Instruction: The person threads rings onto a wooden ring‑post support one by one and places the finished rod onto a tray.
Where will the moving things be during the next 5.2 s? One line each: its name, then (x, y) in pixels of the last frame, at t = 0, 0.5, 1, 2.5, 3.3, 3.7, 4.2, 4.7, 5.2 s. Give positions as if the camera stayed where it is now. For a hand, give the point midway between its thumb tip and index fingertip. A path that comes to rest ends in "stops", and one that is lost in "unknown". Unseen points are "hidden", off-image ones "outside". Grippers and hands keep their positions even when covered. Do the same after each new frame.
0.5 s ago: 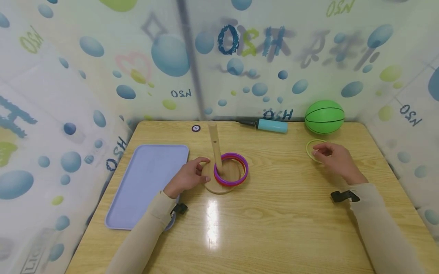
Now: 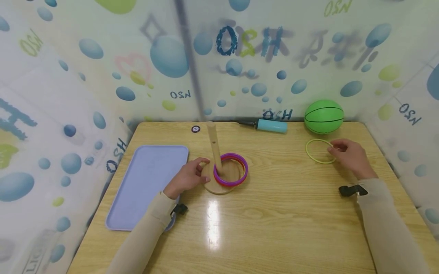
yellow plastic ring: (320, 151) (316, 156) (310, 161) (284, 134) (232, 122) (219, 138) (226, 150) (230, 160) (230, 166)
right hand: (326, 146) (326, 152) (318, 153) (296, 128) (248, 117) (232, 130) (236, 142) (240, 153) (242, 160)

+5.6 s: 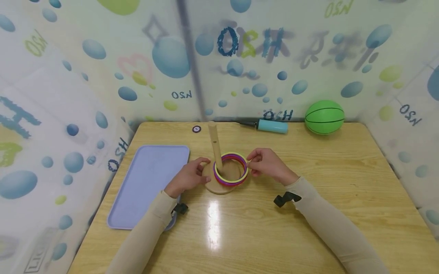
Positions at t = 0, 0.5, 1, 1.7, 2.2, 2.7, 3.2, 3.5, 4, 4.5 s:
yellow plastic ring: (230, 167) (229, 168) (229, 168) (229, 168) (229, 168) (229, 168) (226, 165) (221, 163) (204, 163) (197, 170)
wooden ring post with stacked rings: (220, 166) (220, 166) (220, 166) (219, 165) (219, 165) (219, 165) (216, 162) (212, 160) (196, 160) (189, 165)
light blue plastic tray: (150, 186) (150, 186) (150, 186) (150, 186) (150, 186) (151, 187) (159, 188) (170, 186) (186, 185) (193, 185)
left hand: (207, 170) (203, 170) (170, 167) (125, 169) (124, 178) (124, 178) (131, 178) (143, 177) (157, 176) (164, 177)
right hand: (244, 163) (241, 157) (226, 155) (210, 153) (212, 158) (212, 157) (210, 154) (204, 151) (187, 151) (179, 155)

